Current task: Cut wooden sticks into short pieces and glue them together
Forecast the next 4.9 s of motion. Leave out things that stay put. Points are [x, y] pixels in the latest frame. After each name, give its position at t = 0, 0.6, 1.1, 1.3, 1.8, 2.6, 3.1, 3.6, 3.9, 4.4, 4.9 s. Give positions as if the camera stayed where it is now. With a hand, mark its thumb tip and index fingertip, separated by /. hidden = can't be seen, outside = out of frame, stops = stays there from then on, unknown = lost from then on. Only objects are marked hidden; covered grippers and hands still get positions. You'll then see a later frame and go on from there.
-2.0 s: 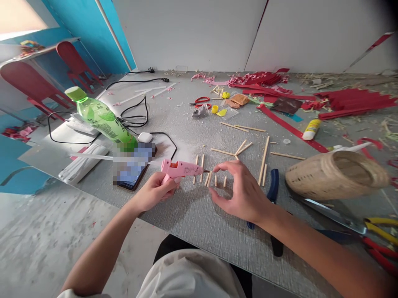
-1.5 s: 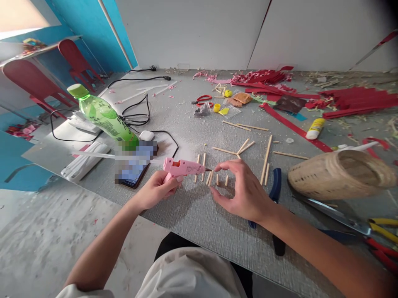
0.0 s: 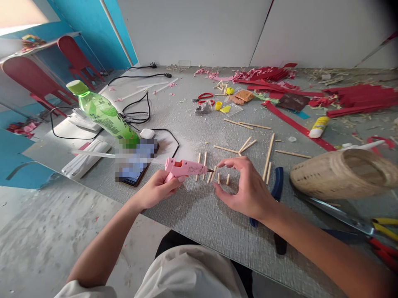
pink hot glue gun: [184, 168] [184, 169] [184, 169] [184, 170] [184, 170] [184, 170] [174, 163] [173, 159] [179, 168] [181, 172] hidden
short wooden stick: [215, 175] [216, 173] [216, 171] [217, 170] [217, 169] [218, 167] [226, 158] [213, 175] stops
left hand: [186, 177]/[171, 189] [185, 178]/[170, 190] [185, 179]/[170, 190] [185, 179]/[170, 191] [185, 180]/[170, 190] [187, 182]/[172, 191] [175, 172]/[176, 181] [171, 169]/[167, 161] [171, 177]/[171, 168] [166, 179]/[170, 166] [202, 178]/[216, 161]
right hand: [216, 182]/[223, 165] [217, 180]/[225, 164] [217, 180]/[226, 164] [218, 179]/[227, 164] [218, 179]/[227, 164] [219, 176]/[229, 161] [227, 166]/[245, 154] [218, 181]/[224, 167] [218, 182]/[220, 168] stops

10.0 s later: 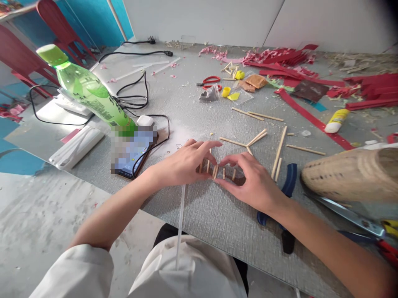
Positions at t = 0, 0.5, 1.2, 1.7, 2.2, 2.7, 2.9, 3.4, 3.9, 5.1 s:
left hand: [213, 176]/[226, 149] [213, 175]/[227, 147] [212, 175]/[229, 144] [211, 178]/[231, 144] [213, 177]/[230, 149] [213, 173]/[230, 151] [214, 172]/[229, 150] [214, 170]/[226, 152] [213, 170]/[223, 156] [211, 170]/[221, 160]
right hand: [217, 177]/[222, 165] [219, 177]/[222, 166] [219, 177]/[221, 164] [217, 180]/[222, 166] [227, 174]/[222, 166] [222, 176]/[223, 173] [222, 176]/[222, 174] [223, 175]/[223, 176] [223, 174]/[223, 178] [226, 178]/[225, 173]

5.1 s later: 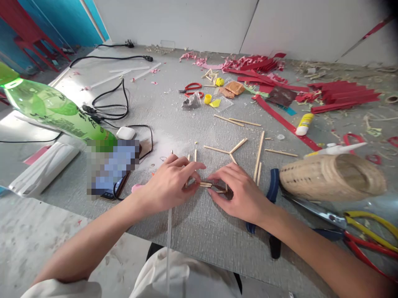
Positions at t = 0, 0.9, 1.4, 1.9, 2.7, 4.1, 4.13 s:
left hand: [197, 181]/[206, 170] [199, 182]/[199, 178] [200, 179]/[200, 182] [200, 180]/[198, 182] [151, 195]/[158, 189] [198, 185]/[197, 189] [198, 185]/[197, 189]

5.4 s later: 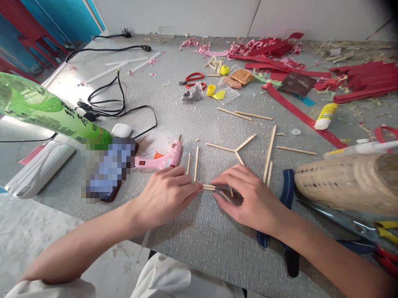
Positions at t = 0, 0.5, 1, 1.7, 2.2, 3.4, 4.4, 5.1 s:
left hand: [201, 188]/[196, 191] [202, 188]/[197, 190] [201, 187]/[196, 193] [200, 188]/[201, 184] [202, 191]/[197, 191] [198, 193]/[201, 188] [201, 188]/[197, 186] [202, 188]/[205, 185]
right hand: [217, 192]/[213, 186] [215, 189]/[216, 189] [216, 188]/[217, 193] [215, 190]/[214, 190] [213, 192]/[213, 190] [217, 191]/[212, 185] stops

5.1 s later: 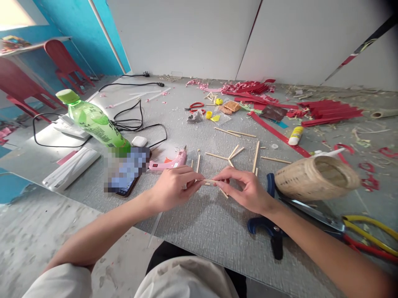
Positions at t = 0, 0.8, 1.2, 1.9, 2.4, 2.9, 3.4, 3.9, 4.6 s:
short wooden stick: [209, 181] [211, 185] [212, 189] [211, 184] [211, 182] [214, 186] [215, 188] [220, 201] [222, 201]
left hand: [203, 181]/[205, 181] [207, 187]/[209, 188] [210, 190]/[210, 191] [211, 186]/[208, 190] [217, 192]/[213, 195] [223, 201]/[215, 205] [224, 201]/[218, 208] [221, 214]/[214, 222] [218, 209]/[214, 225]
right hand: [218, 183]/[212, 182] [218, 186]/[215, 188] [218, 187]/[219, 194] [215, 188]/[217, 192] [215, 183]/[216, 188] [218, 179]/[220, 183] [227, 179]/[226, 183] [225, 195]/[223, 198] [229, 199]/[228, 203]

